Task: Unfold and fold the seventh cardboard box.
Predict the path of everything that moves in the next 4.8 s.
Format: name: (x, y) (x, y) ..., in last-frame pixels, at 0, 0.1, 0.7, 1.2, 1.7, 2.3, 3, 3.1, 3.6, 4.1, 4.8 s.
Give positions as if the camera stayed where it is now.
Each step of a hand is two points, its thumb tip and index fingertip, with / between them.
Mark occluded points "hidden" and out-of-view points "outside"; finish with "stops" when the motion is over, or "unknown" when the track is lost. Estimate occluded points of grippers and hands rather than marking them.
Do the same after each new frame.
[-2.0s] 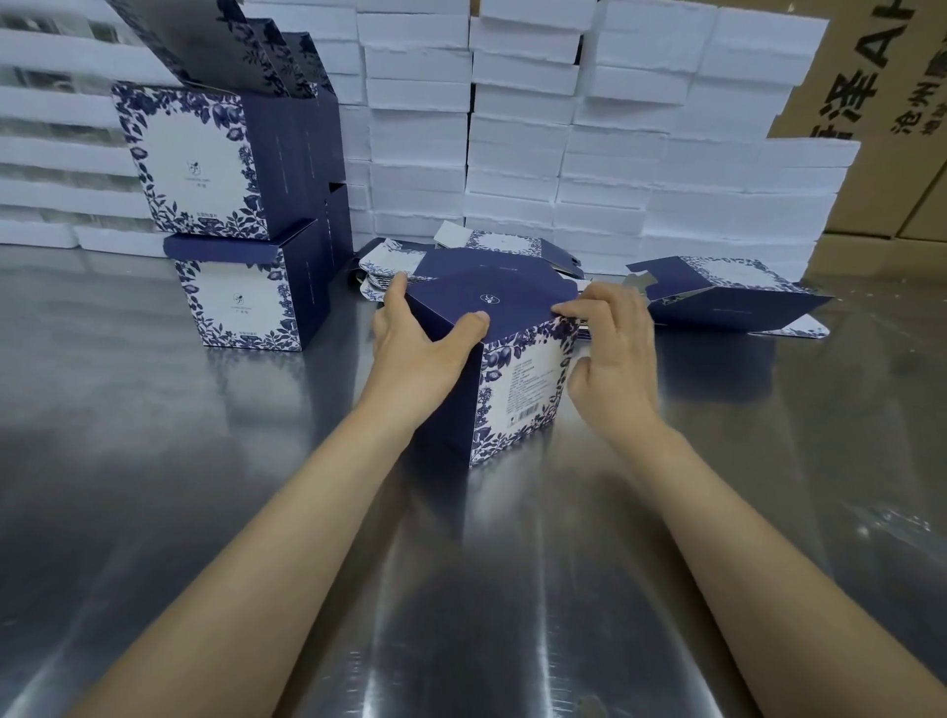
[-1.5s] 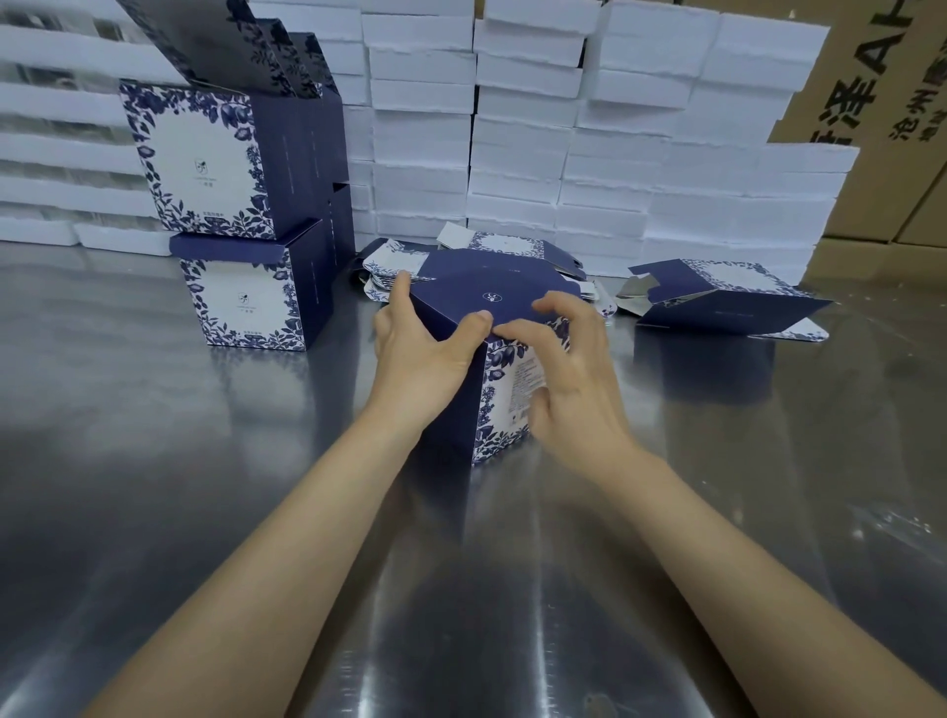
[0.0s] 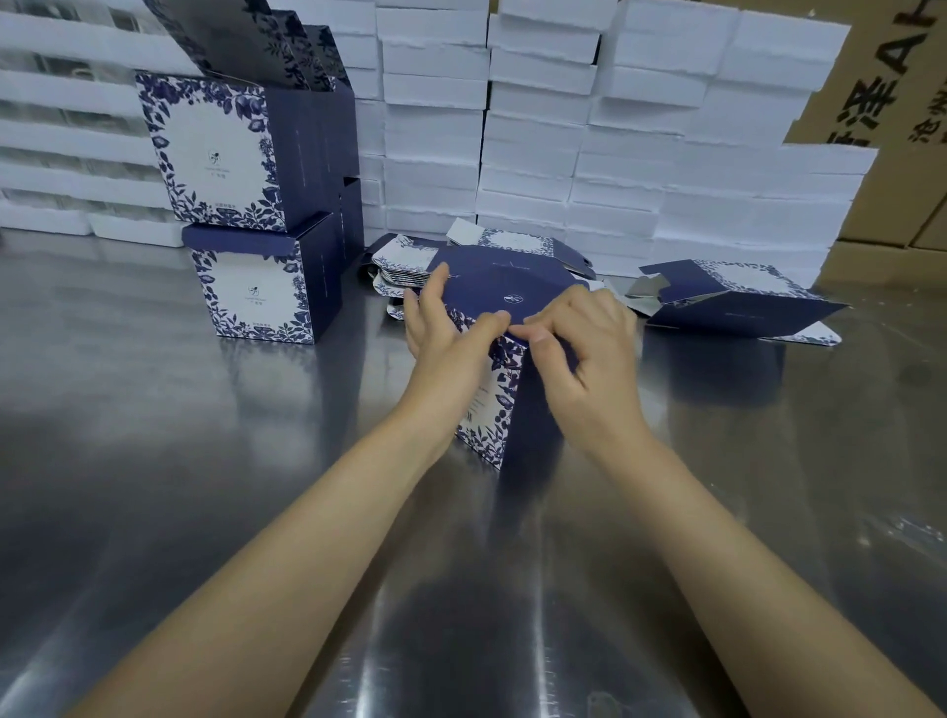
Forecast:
navy floral cardboard box: (511, 370) (510, 370) (504, 362) (485, 351) (496, 364) (518, 365) (487, 353) (488, 356) (495, 361) (517, 368) (532, 357)
left hand: (513, 307)/(455, 255) (507, 314)/(461, 257) (449, 296)/(427, 268) (445, 290)/(441, 284) (490, 309)/(476, 292) (476, 308)/(481, 308) (476, 307)/(461, 282) (479, 313)/(457, 279) (475, 291)/(458, 252) (512, 313)/(513, 330) (586, 416)/(525, 312)
right hand: (539, 314)/(510, 335) (550, 298)/(518, 333) (574, 352)/(553, 325) (549, 342)/(527, 322) (490, 336)/(494, 325) (607, 315)/(598, 328) (552, 355)/(557, 326) (548, 355)/(558, 321) (522, 329)/(527, 330) (574, 321)/(542, 331) (603, 336)/(586, 305)

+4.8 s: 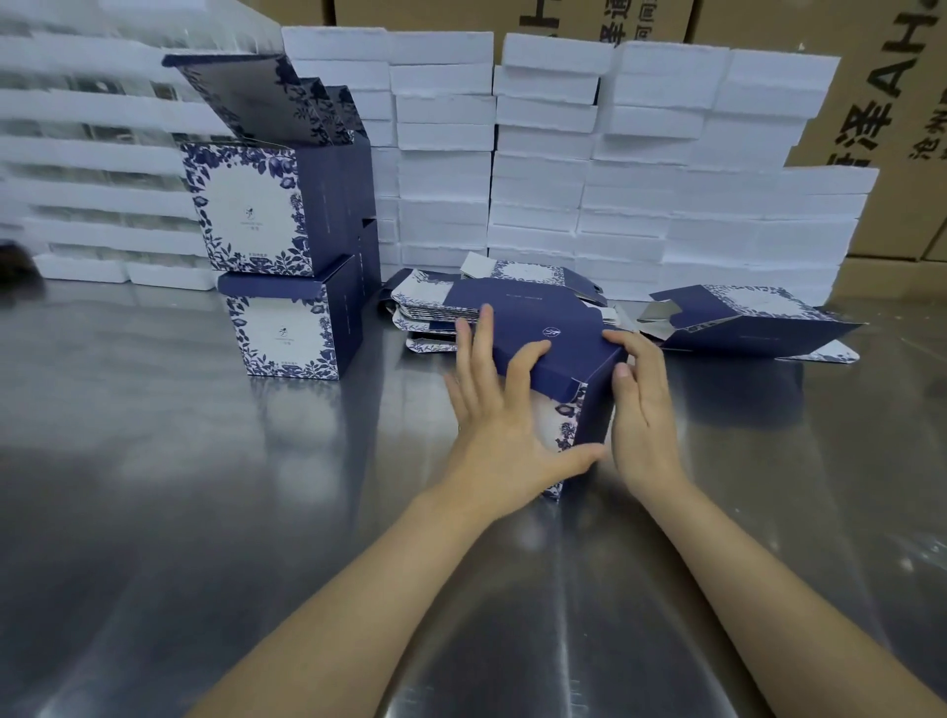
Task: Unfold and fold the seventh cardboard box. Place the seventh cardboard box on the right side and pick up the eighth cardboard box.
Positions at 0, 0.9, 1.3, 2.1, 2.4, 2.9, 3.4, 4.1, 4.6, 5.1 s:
navy floral cardboard box: (550, 388) (497, 364) (529, 362) (534, 358) (579, 359) (699, 311) (654, 277) stops
partly flattened navy floral cartons: (752, 323) (752, 323) (750, 320) (933, 397) stops
left hand: (606, 444)/(542, 344) (556, 410)/(490, 327) (580, 417)/(520, 325) (590, 408)/(522, 318) (585, 392)/(580, 331) (663, 348)/(700, 292) (659, 324)/(656, 301) (608, 343)/(608, 338) (506, 408)/(523, 416) (527, 406)/(553, 412)
right hand: (619, 365)/(601, 336) (611, 400)/(600, 355) (709, 359)/(700, 365) (727, 402)/(714, 397) (651, 362)/(640, 332) (715, 347)/(765, 305) (654, 296)/(693, 276) (664, 391)/(644, 353) (534, 425)/(525, 422) (560, 322)/(545, 319)

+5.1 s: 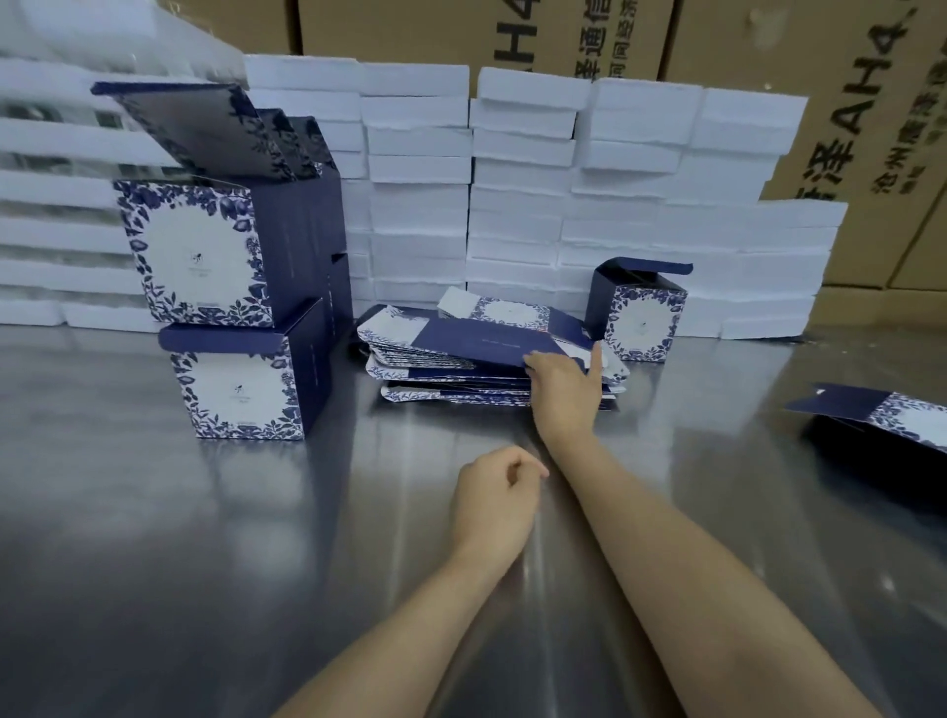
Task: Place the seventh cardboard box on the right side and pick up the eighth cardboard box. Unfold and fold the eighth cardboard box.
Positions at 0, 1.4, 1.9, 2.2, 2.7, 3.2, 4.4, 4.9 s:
navy floral cardboard box: (473, 339) (476, 457) (475, 461) (480, 472) (518, 452) (470, 421) (477, 420) (518, 402)
left hand: (519, 466)/(549, 477) (402, 435)/(424, 421) (471, 469)/(437, 431) (417, 465)/(378, 455) (432, 425)/(433, 379) (414, 406)/(396, 441) (368, 391)/(402, 405) (456, 430)/(450, 418)
right hand: (548, 366)/(532, 362) (478, 467)/(480, 435) (484, 469)/(504, 430) (543, 452)/(570, 423) (575, 434)/(571, 463) (582, 445)/(559, 430) (583, 481)/(540, 388) (542, 436)/(594, 362)

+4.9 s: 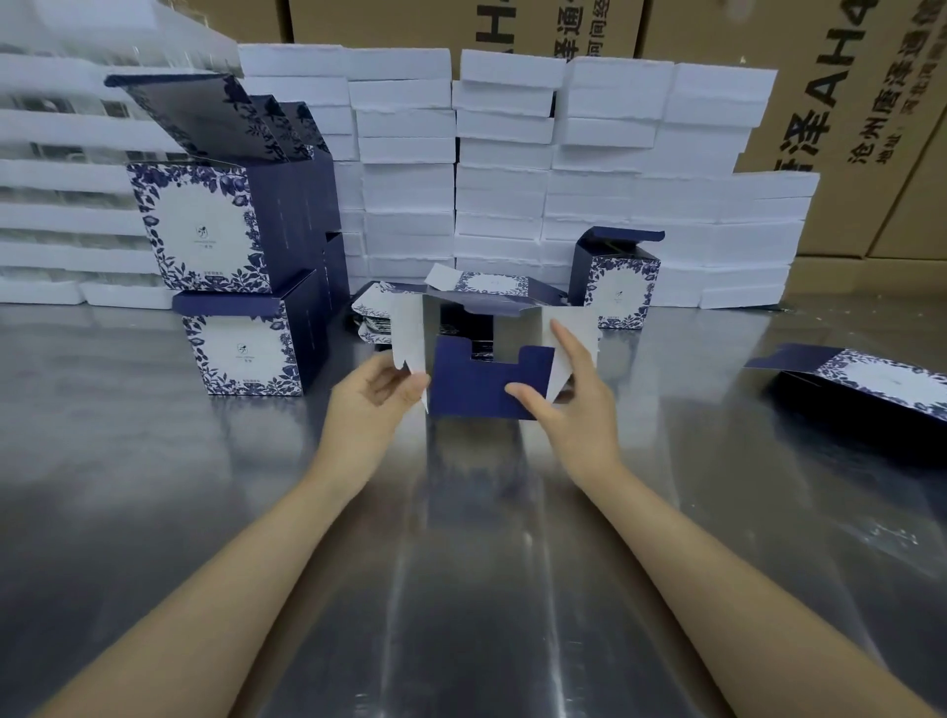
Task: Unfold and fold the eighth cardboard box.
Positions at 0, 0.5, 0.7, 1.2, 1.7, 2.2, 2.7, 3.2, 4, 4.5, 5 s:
navy floral cardboard box: (488, 355) (483, 355) (475, 362) (482, 355) (508, 378) (509, 376) (517, 382) (509, 368) (443, 365) (486, 359) (490, 360)
left hand: (428, 374)/(425, 365) (435, 392)/(412, 318) (430, 403)/(445, 341) (404, 412)/(439, 340) (460, 443)/(481, 382) (480, 435)/(484, 372) (482, 448)/(481, 366) (468, 418)/(444, 331) (387, 359)/(346, 318) (453, 388)/(418, 315) (454, 374)/(424, 317)
right hand: (506, 381)/(550, 315) (521, 382)/(499, 334) (514, 378)/(478, 323) (556, 373)/(518, 291) (560, 370)/(620, 280) (516, 381)/(522, 330) (527, 377)/(542, 318) (573, 354)/(587, 304) (464, 411)/(501, 345) (501, 378)/(526, 334) (515, 370)/(536, 333)

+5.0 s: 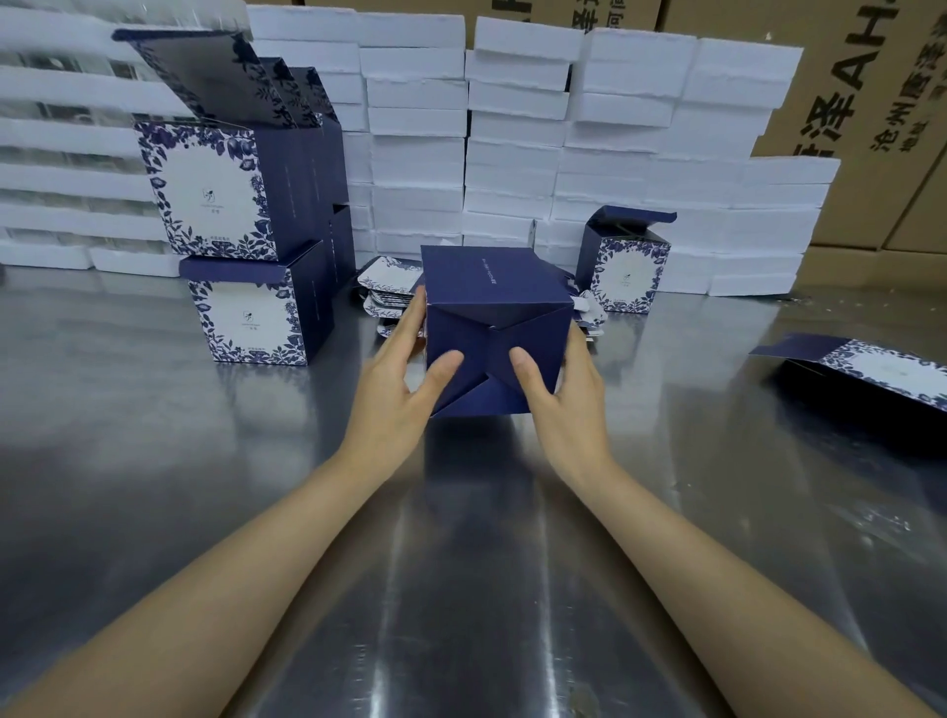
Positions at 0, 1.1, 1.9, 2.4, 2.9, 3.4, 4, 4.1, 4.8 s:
navy floral cardboard box: (494, 333) (456, 318) (501, 342) (501, 364) (500, 380) (505, 403) (511, 414) (512, 415) (519, 402)
left hand: (457, 345)/(430, 288) (430, 371)/(377, 313) (462, 340)/(444, 275) (438, 314)/(458, 333) (427, 304)/(454, 338) (413, 291)/(434, 368) (431, 286)/(440, 373) (431, 287)/(439, 373) (427, 307)/(432, 274)
right hand: (518, 344)/(541, 309) (586, 381)/(569, 367) (536, 349)/(558, 299) (552, 338)/(544, 325) (583, 314)/(552, 359) (599, 309)/(544, 342) (570, 333)/(572, 379) (570, 332)/(577, 377) (601, 301)/(595, 287)

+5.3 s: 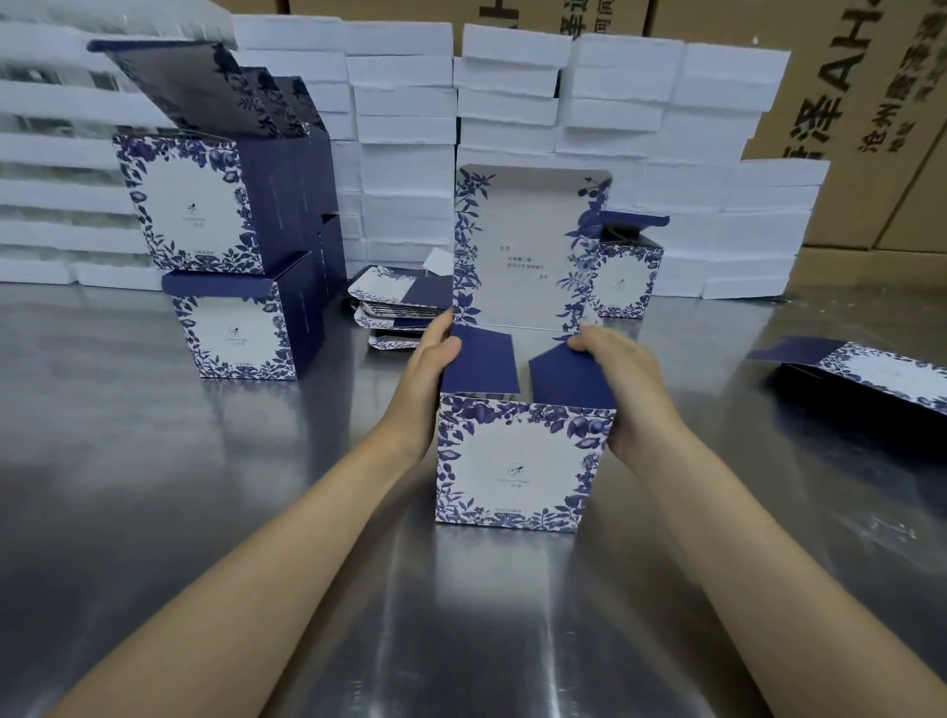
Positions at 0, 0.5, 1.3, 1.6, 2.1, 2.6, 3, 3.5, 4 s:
navy floral cardboard box: (521, 429) (529, 432) (505, 404) (489, 392) (496, 396) (500, 408) (502, 406) (499, 410) (494, 404)
left hand: (467, 343)/(473, 311) (467, 352)/(480, 317) (432, 313)/(446, 285) (421, 317)/(449, 299) (469, 347)/(475, 329) (475, 323)/(478, 316) (474, 320)/(477, 319) (486, 333)/(493, 318) (480, 324)/(483, 330)
right hand: (565, 345)/(571, 350) (570, 335)/(574, 344) (567, 314)/(543, 314) (552, 347)/(547, 300) (514, 378)/(518, 347) (537, 328)/(539, 321) (534, 331)/(537, 327) (511, 339)/(514, 337) (529, 339)/(525, 333)

